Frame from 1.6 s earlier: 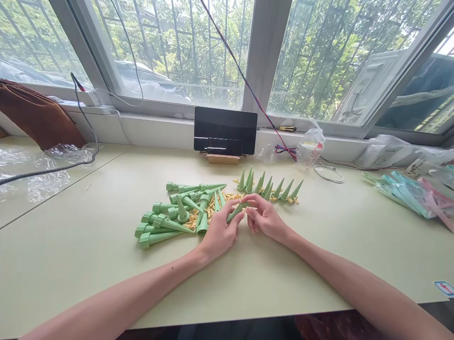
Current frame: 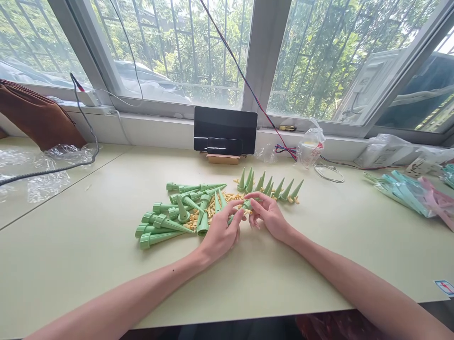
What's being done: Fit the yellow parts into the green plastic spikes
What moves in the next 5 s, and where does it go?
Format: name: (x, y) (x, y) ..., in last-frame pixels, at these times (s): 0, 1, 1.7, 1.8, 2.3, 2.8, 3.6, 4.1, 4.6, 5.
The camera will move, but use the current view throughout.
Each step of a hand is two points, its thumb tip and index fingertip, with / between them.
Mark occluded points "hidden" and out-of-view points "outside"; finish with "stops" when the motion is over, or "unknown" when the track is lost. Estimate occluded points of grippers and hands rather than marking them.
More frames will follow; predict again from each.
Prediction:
right hand: (250, 202)/(245, 201) (248, 208)/(246, 201) (244, 217)/(241, 210) (244, 218)/(241, 210) (245, 217)/(241, 209) (248, 215)/(240, 208) (246, 215)/(246, 212) (246, 214)/(249, 214) (245, 216)/(252, 215) (247, 213)/(252, 216)

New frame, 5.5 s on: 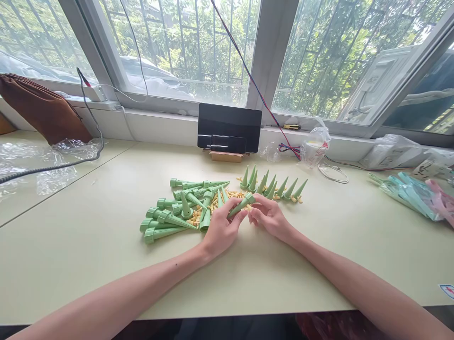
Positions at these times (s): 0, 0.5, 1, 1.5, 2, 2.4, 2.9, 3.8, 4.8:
left hand: (248, 210)/(248, 206) (248, 210)/(247, 207) (248, 210)/(247, 207) (248, 209)/(248, 206) (243, 203)/(244, 220) (244, 204)/(248, 210) (244, 205)/(250, 207) (247, 210)/(253, 205) (246, 211)/(254, 211)
right hand: (250, 210)/(253, 212) (249, 210)/(255, 211) (250, 209)/(257, 211) (250, 207)/(256, 212) (253, 201)/(252, 212) (254, 200)/(249, 206) (246, 211)/(248, 207) stops

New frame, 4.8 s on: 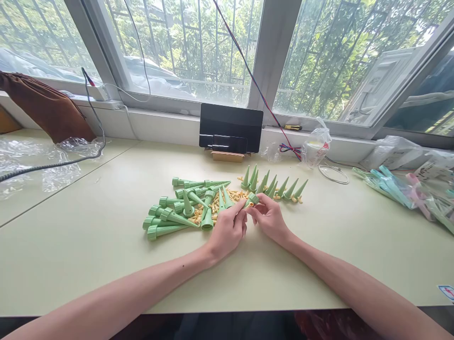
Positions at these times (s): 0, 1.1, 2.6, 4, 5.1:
green plastic spike: (248, 203) (247, 202) (243, 215) stops
left hand: (247, 210)/(254, 210) (245, 207)/(251, 200) (244, 217)/(251, 208) (247, 211)/(242, 200) (253, 226)/(257, 229)
right hand: (245, 210)/(250, 208) (257, 197)/(253, 198) (252, 203)/(255, 208) (250, 202)/(250, 210) (249, 206)/(247, 206)

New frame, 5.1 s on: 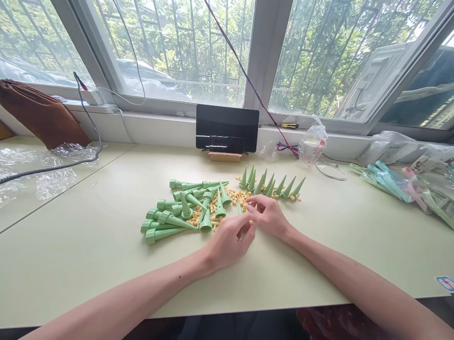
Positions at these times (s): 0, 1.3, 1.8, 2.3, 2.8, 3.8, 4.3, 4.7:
left hand: (252, 226)/(256, 229) (247, 211)/(249, 211) (244, 205)/(243, 210) (247, 207)/(244, 211) (243, 205)/(242, 207) (244, 209)/(244, 206) (243, 211)/(246, 211) (241, 211)/(246, 210)
right hand: (247, 206)/(246, 206) (253, 199)/(253, 203) (247, 206)/(250, 207) (246, 210)/(249, 211) (246, 212)/(246, 210) (250, 205)/(246, 208) (254, 200)/(252, 205) (253, 200)/(252, 205)

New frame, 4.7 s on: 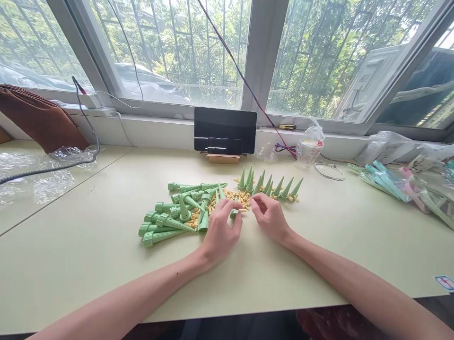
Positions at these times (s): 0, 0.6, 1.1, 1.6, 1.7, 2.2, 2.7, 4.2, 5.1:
green plastic spike: (233, 213) (236, 214) (237, 212) (237, 210) (237, 210) (237, 208) (237, 209) (237, 204) (231, 202)
left hand: (239, 213)/(244, 212) (240, 216)/(246, 214) (242, 217)/(248, 215) (240, 220)/(248, 218) (240, 220)/(248, 218) (238, 217)/(244, 218) (241, 218)/(244, 222) (246, 212)/(244, 205) (243, 208)/(238, 201)
right hand: (251, 201)/(251, 206) (253, 200)/(253, 206) (254, 201)/(255, 208) (256, 201)/(258, 207) (257, 200)/(259, 206) (250, 212)/(255, 217) (248, 215)/(251, 222) (251, 205)/(249, 209) (251, 204)/(249, 207)

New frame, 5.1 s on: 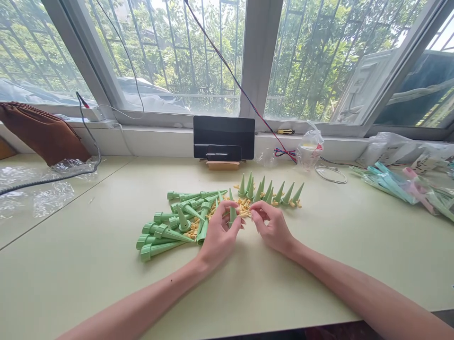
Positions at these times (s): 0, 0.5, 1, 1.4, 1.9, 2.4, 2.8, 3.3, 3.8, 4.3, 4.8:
right hand: (253, 212)/(250, 215) (247, 216)/(245, 216) (245, 218)/(245, 218) (246, 218)/(246, 218) (246, 218)/(246, 218) (247, 218)/(245, 217) (246, 218)/(245, 218) (246, 215)/(248, 225) (246, 216)/(251, 230) (246, 216)/(251, 233) (245, 218)/(247, 221)

